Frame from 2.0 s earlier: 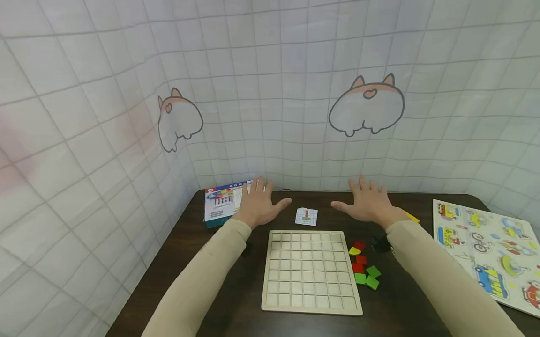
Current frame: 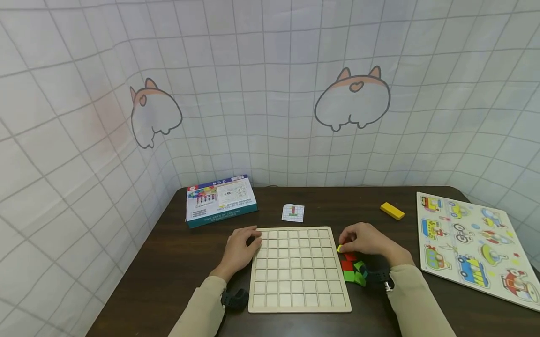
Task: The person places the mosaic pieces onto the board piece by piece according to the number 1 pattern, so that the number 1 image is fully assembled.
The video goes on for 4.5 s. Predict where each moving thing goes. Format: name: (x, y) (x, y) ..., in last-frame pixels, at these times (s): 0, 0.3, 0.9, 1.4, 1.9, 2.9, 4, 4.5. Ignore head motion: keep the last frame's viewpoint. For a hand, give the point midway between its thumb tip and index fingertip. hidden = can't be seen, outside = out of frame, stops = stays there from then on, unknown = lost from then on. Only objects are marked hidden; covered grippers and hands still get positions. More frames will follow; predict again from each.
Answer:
yellow quarter-circle mosaic piece: (340, 249) (341, 241) (341, 233) (343, 236) (340, 234) (339, 236) (323, 231) (307, 235)
right hand: (337, 243) (337, 238) (337, 231) (337, 233) (334, 233) (335, 235) (321, 230) (303, 232)

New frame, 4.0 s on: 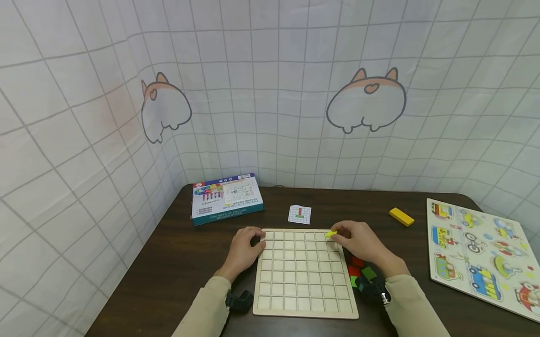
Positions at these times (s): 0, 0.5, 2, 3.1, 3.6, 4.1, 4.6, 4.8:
yellow quarter-circle mosaic piece: (331, 234) (314, 238) (289, 245) stops
right hand: (328, 232) (310, 234) (288, 241) (331, 221) (352, 217) (361, 227) stops

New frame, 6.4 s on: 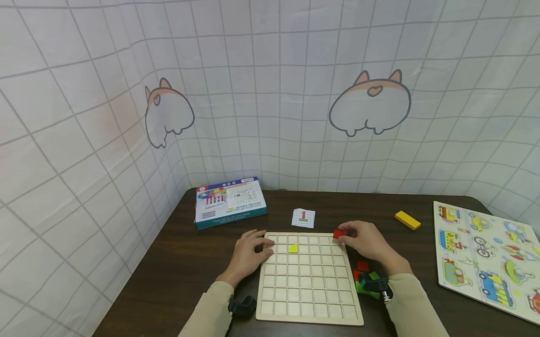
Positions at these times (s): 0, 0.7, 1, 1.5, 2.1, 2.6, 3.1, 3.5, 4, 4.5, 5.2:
red square mosaic piece: (338, 234) (318, 240) (311, 244) (307, 247) stops
right hand: (335, 231) (316, 239) (309, 242) (305, 244) (303, 245) (302, 245) (314, 233) (340, 225) (354, 237) (356, 250) (358, 256)

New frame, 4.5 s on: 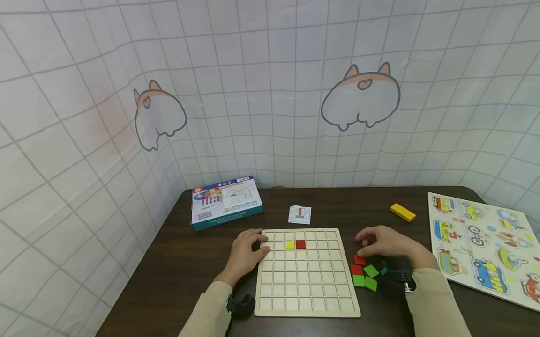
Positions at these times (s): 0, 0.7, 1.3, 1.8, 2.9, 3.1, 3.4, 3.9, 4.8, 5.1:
red square mosaic piece: (359, 259) (358, 255) (357, 241) (356, 240) (340, 236) (340, 237) (334, 233) (317, 243) (302, 251) (301, 251)
right hand: (353, 244) (354, 250) (353, 240) (353, 239) (336, 236) (336, 237) (331, 234) (314, 243) (301, 248) (300, 249)

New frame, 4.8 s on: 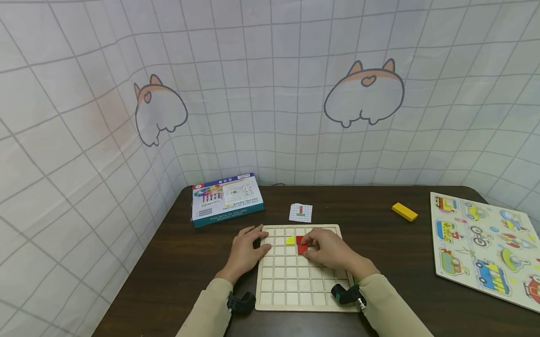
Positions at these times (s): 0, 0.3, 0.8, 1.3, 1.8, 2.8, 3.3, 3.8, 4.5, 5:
red square mosaic piece: (357, 268) (357, 268) (357, 268) (357, 268) (357, 268) (357, 268) (356, 263) (357, 258) (354, 249) (334, 248)
right hand: (301, 247) (301, 247) (301, 247) (301, 246) (321, 243) (356, 254) (354, 256) (355, 255) (350, 247) (330, 245)

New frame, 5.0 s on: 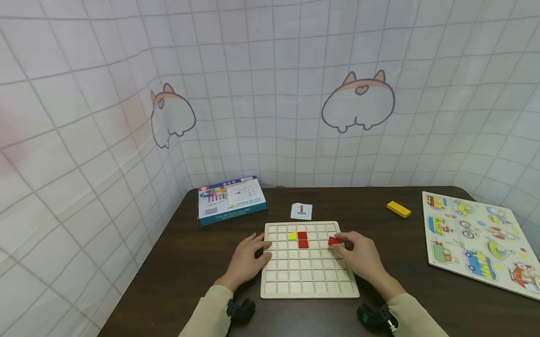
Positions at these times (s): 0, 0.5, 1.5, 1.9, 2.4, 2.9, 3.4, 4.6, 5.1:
red square mosaic piece: (334, 242) (311, 248) (304, 252) stops
green square mosaic piece: hidden (372, 262) (372, 262) (372, 262) (372, 262) (372, 262) hidden (370, 259) (366, 252)
right hand: (330, 239) (307, 245) (302, 248) (303, 249) (303, 248) (311, 245) (334, 247) (364, 255) (361, 249)

